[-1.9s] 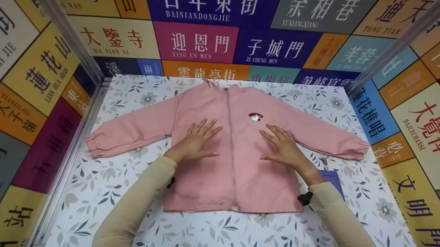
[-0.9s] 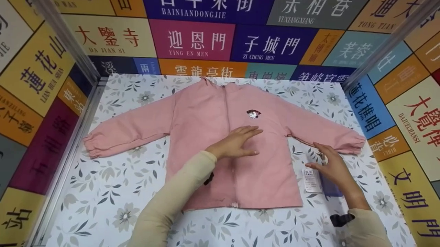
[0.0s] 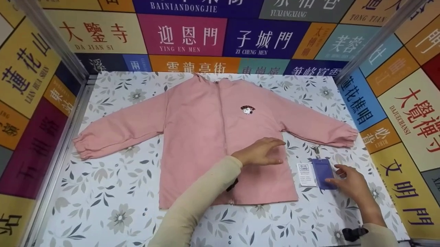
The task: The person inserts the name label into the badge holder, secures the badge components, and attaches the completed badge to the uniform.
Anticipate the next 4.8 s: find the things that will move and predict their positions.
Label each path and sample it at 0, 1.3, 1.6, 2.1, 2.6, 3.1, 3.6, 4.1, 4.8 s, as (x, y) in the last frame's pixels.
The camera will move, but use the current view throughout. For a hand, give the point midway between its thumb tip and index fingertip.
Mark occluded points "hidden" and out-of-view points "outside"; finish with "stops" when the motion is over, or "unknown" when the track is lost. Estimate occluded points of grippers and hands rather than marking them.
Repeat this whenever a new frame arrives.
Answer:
blue badge holder: (324, 174) (324, 173) (325, 173) (327, 173) (328, 175) (329, 172) (318, 160) (286, 147) (249, 138)
metal badge clip with clear strap: (316, 150) (316, 150) (317, 150) (317, 151) (319, 151) (319, 150) (307, 137) (276, 125) (239, 115)
left hand: (288, 149) (300, 160) (300, 160) (298, 159) (298, 159) (297, 157) (291, 152) (272, 140) (241, 125)
right hand: (333, 170) (333, 179) (334, 179) (335, 179) (342, 182) (341, 180) (329, 167) (296, 154) (262, 145)

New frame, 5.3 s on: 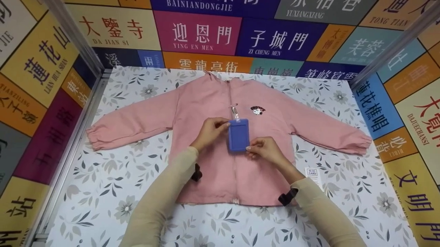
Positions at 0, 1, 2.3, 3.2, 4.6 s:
blue badge holder: (239, 135) (233, 133) (232, 131) (233, 130) (231, 125)
right hand: (252, 145) (246, 143) (251, 120) (236, 101) (241, 107)

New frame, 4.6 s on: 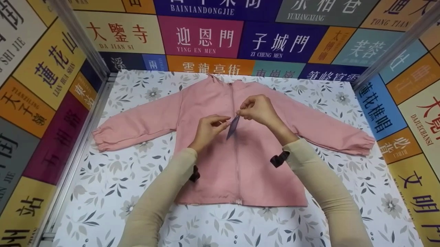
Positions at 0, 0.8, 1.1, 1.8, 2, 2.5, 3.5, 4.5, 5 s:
left hand: (234, 117) (236, 112) (237, 110) (237, 109) (238, 110) (238, 111) (237, 111) (234, 107) (233, 107)

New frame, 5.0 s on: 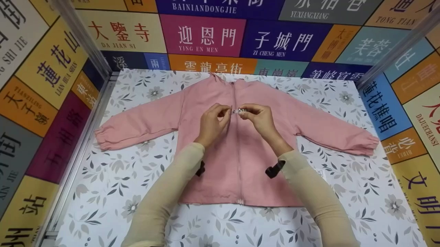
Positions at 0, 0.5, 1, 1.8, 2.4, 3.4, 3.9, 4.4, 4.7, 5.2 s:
metal badge clip with clear strap: (240, 110) (241, 110) (243, 110) (244, 110) (242, 109) (247, 111) (256, 117) (257, 124) stops
left hand: (235, 107) (231, 109) (232, 111) (232, 119) (234, 124) (232, 126) (227, 125) stops
right hand: (245, 107) (245, 106) (245, 106) (247, 106) (246, 106) (252, 107) (258, 112) (261, 119) stops

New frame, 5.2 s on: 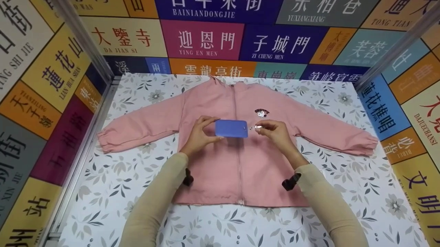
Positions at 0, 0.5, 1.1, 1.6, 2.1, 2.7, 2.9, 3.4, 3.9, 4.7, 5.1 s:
metal badge clip with clear strap: (257, 127) (258, 129) (261, 134) (262, 136) (263, 137) (263, 138) (262, 138) (262, 138) (258, 139) stops
right hand: (260, 124) (261, 126) (264, 130) (264, 132) (265, 133) (266, 134) (265, 135) (266, 134) (264, 122) (249, 124) (248, 130)

